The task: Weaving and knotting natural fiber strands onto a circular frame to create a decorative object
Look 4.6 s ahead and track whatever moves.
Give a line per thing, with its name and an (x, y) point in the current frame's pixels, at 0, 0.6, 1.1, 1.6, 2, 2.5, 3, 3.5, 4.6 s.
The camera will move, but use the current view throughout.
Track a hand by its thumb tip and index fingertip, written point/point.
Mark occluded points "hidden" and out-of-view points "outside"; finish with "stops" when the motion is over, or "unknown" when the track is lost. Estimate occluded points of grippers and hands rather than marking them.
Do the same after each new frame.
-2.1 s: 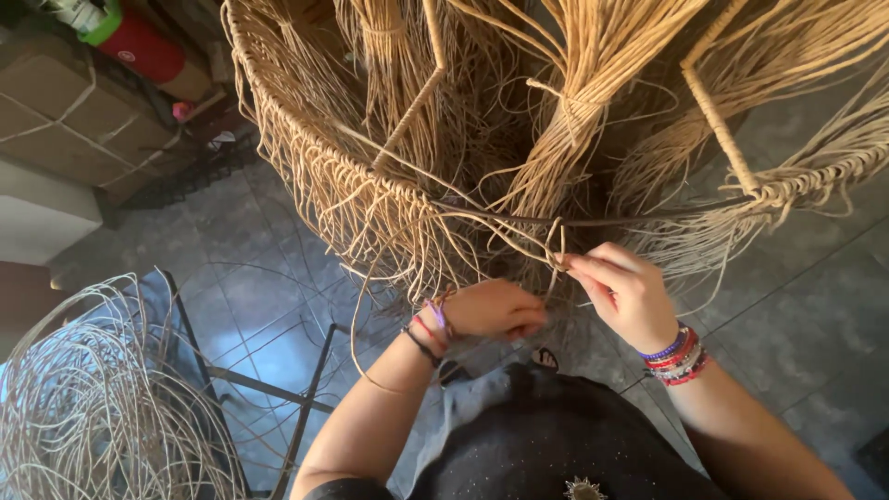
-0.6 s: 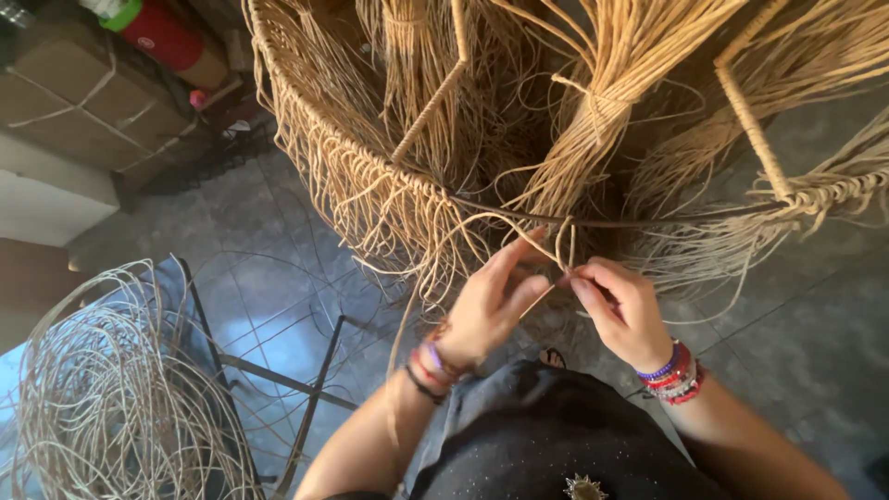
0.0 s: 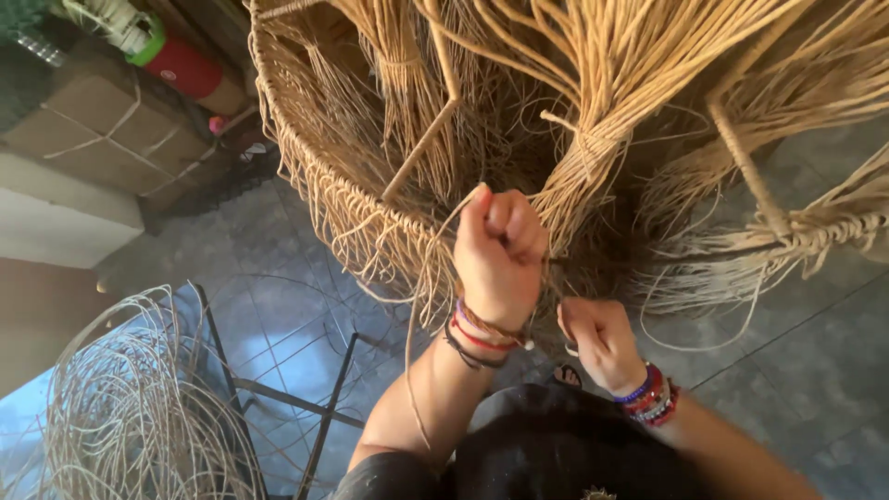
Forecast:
circular frame with woven fibers: (583, 139) (583, 139) (583, 139) (551, 147) (510, 148) outside stops
tan fiber strand: (451, 218) (447, 212) (444, 282) (434, 311) (339, 278) (407, 389) hidden hidden hidden
left hand: (485, 188)/(490, 240) (477, 153)/(489, 200) (499, 308)/(512, 354) (478, 311)/(484, 357) (380, 268)/(402, 298) (422, 334)/(460, 304) (203, 477)/(212, 460) outside (106, 476)/(108, 461)
right hand: (566, 297)/(581, 344) (557, 315)/(577, 345) (539, 332)/(532, 311) (558, 266)/(564, 254) (566, 262)/(566, 255) (488, 330)/(472, 297) (270, 474)/(234, 461) (234, 440)/(205, 440) (183, 393)/(178, 397)

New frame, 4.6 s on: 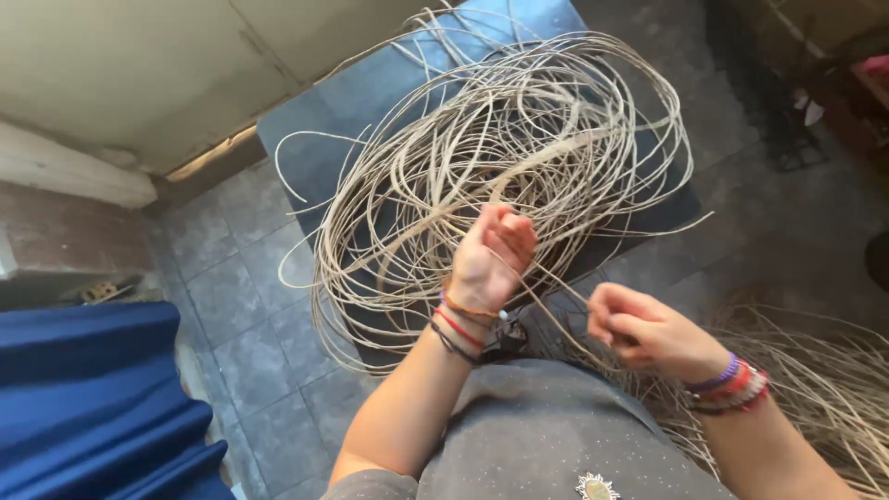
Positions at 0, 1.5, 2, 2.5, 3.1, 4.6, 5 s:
left hand: (491, 208)/(510, 214) (545, 221)/(552, 241) (523, 202)/(535, 210) (526, 196)/(553, 192) (504, 182)/(535, 179) (507, 177)/(534, 170) (510, 188)/(541, 180)
right hand: (599, 318)/(597, 317) (565, 298)/(556, 307) (541, 304)/(537, 298) (580, 303)/(566, 314) (587, 328)/(580, 346) (578, 303)/(567, 321) (568, 306)/(553, 318)

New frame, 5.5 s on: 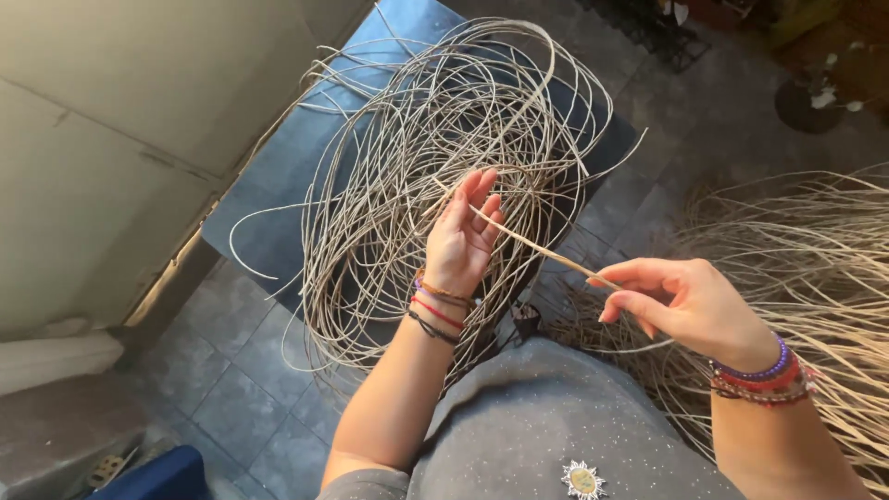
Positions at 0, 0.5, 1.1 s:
tan fiber strand: (556, 257) (546, 259) (592, 206)
left hand: (463, 194)/(478, 176) (486, 197)/(453, 153) (476, 215)/(494, 220)
right hand: (613, 299)/(591, 285) (587, 271)/(568, 271) (624, 246)/(600, 243)

